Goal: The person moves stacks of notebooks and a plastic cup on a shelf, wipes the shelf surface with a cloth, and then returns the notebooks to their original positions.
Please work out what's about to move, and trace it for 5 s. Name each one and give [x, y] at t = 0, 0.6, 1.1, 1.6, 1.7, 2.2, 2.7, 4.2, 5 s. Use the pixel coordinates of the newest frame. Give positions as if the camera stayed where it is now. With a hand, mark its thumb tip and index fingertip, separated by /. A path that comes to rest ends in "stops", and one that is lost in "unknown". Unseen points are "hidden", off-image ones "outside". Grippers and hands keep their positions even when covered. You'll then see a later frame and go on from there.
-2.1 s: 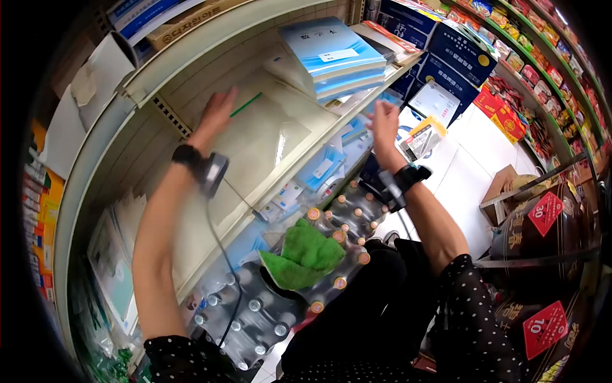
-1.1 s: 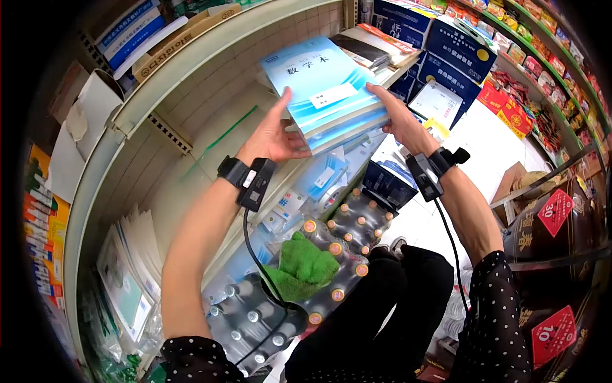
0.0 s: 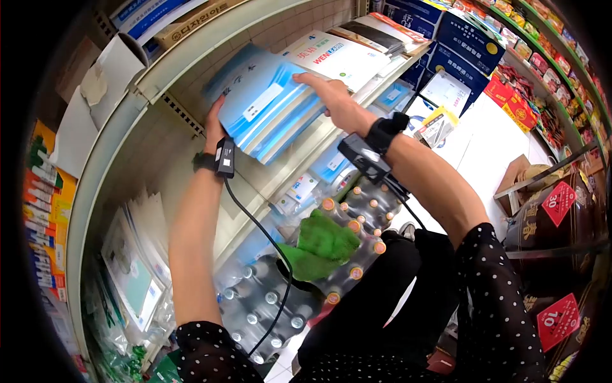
stack of mint-green and white notebooks: [131, 268] [131, 268] [131, 268] [131, 268] [131, 268] [131, 268] [131, 268] [140, 266] [147, 262]
left hand: [223, 96]/[235, 96] [232, 103]/[239, 104] [233, 102]/[240, 105] [232, 104]/[246, 98] [228, 103]/[239, 99] [233, 106]/[228, 118] [237, 133]/[237, 141] [117, 300]/[124, 289] [129, 314]/[135, 297]
right hand: [322, 102]/[297, 80] [320, 123]/[301, 89] [305, 107]/[320, 91] [298, 129]/[291, 107] [299, 126]/[288, 105] [297, 132]/[289, 110] [297, 137]/[290, 110] [153, 277]/[168, 276] [154, 246]/[163, 245]

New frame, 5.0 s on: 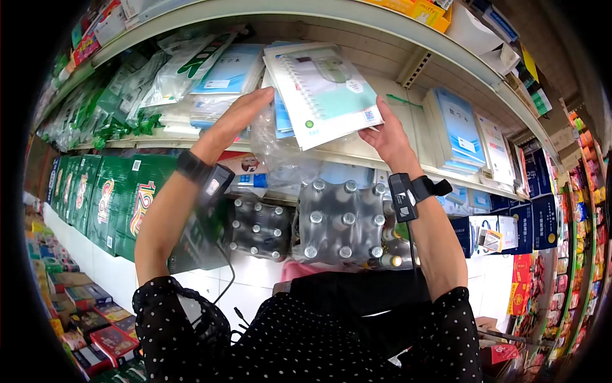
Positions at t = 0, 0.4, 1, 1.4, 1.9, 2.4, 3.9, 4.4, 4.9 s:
stack of mint-green and white notebooks: [322, 94] [326, 108] [327, 128] [334, 136] [349, 143] [416, 121] stops
left hand: [270, 91]/[275, 92] [237, 117]/[241, 113] [289, 120]/[305, 129] [296, 129]/[311, 138] [329, 130]/[338, 138] [413, 111]/[412, 118] [395, 109]/[381, 119] [378, 109]/[373, 97] [398, 98]/[404, 111]
right hand: [373, 103]/[366, 109] [372, 121]/[365, 127] [360, 150]/[357, 143] [371, 151]/[364, 147] [392, 161]/[383, 152] [447, 139]/[441, 139] [407, 170]/[409, 150] [413, 167]/[418, 153] [421, 178]/[422, 170]

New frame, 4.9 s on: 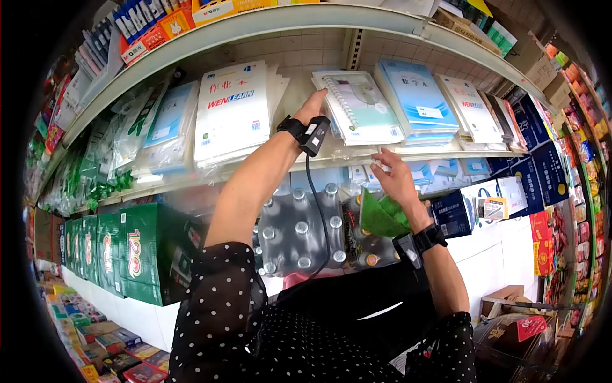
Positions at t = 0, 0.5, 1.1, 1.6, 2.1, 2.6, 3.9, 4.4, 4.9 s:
left hand: [329, 88]/[342, 98] [337, 94]/[326, 110] [326, 209]/[330, 198] [242, 145]/[229, 104] [232, 158]/[219, 119] [199, 156]/[207, 158] [223, 152]/[229, 156] [216, 144]/[224, 153] [216, 144]/[220, 158]
right hand: [373, 165]/[375, 155] [393, 173]/[392, 163] [415, 225]/[415, 215] [397, 222]/[388, 211] [395, 216]/[384, 207] [393, 213]/[381, 208] [487, 239]/[478, 227] [489, 229]/[482, 222] [485, 221]/[479, 214]

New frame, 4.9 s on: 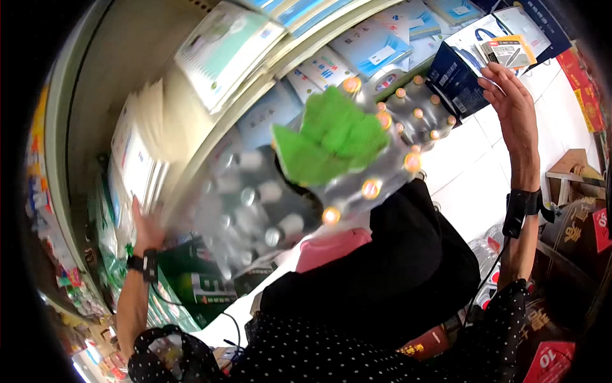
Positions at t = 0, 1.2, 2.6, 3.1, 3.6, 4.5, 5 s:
stack of white WENLEARN notebooks in plastic wrap: [137, 153] [136, 153] [134, 156] [136, 144] [151, 171] [158, 165] [158, 168]
left hand: [133, 196]/[156, 193] [121, 205]/[143, 192] [113, 201]/[134, 187] [121, 190]/[143, 183] [138, 227]/[164, 220] [118, 196]/[139, 178] [115, 186]/[134, 172]
right hand: [502, 74]/[486, 64] [140, 148]/[168, 141] [127, 160]/[155, 152] [134, 156]/[163, 145] [150, 167]/[182, 162] [143, 171]/[169, 166] [144, 171]/[162, 166]

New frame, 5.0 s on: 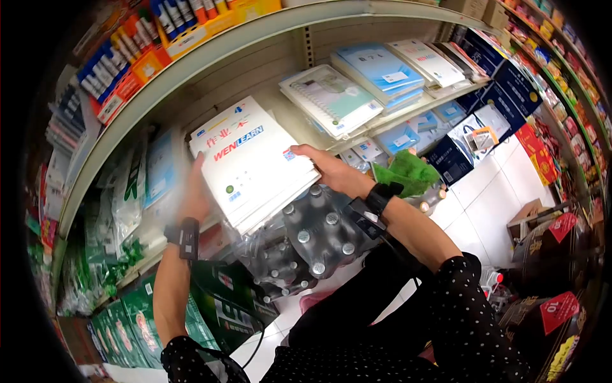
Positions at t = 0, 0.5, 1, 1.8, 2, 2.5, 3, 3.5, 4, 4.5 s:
stack of white WENLEARN notebooks in plastic wrap: [251, 163] [246, 165] [305, 98] [337, 88] stops
small clear plastic cup: hidden hidden hidden hidden hidden hidden [249, 111] [313, 199] [368, 209] [373, 208]
left hand: [203, 152]/[221, 155] [201, 160]/[223, 156] [250, 82]/[275, 80] [299, 111]/[293, 120] [272, 139]/[264, 133] [230, 118]/[228, 109] [241, 121]/[240, 117] [293, 224]/[303, 210] [362, 228]/[367, 179] [364, 226]/[381, 189]
right hand: [293, 147]/[285, 157] [285, 155]/[292, 159] [363, 107]/[357, 78] [407, 91]/[409, 98] [433, 129]/[422, 126] [516, 244]/[510, 233] [460, 210]/[446, 198] [349, 219]/[335, 196] [392, 217]/[368, 209] [396, 217]/[371, 203]

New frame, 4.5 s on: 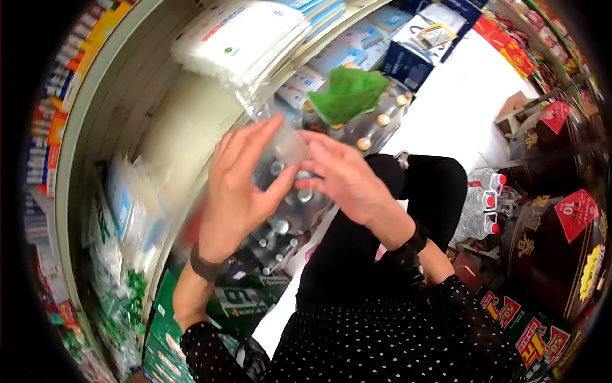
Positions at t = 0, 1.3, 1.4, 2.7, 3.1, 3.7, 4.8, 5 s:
small clear plastic cup: [287, 144] [421, 49] [423, 50] hidden hidden hidden hidden hidden
green cloth: [347, 94] [347, 94] [347, 94] [347, 94] [347, 94] [355, 132] [186, 117] [180, 107]
left hand: [286, 168]/[280, 118] [282, 151]/[285, 124] [281, 151]/[283, 126] [293, 132]/[292, 100] [331, 156]/[332, 135] [349, 117]/[362, 111] [206, 126]/[188, 118] [197, 116]/[181, 107]
right hand: [314, 143]/[294, 138] [418, 50]/[427, 46] [417, 58]/[431, 48] [330, 155]/[324, 110] [391, 47]/[385, 34] [384, 40]/[377, 34] [222, 80]/[190, 58] [221, 79]/[191, 57]

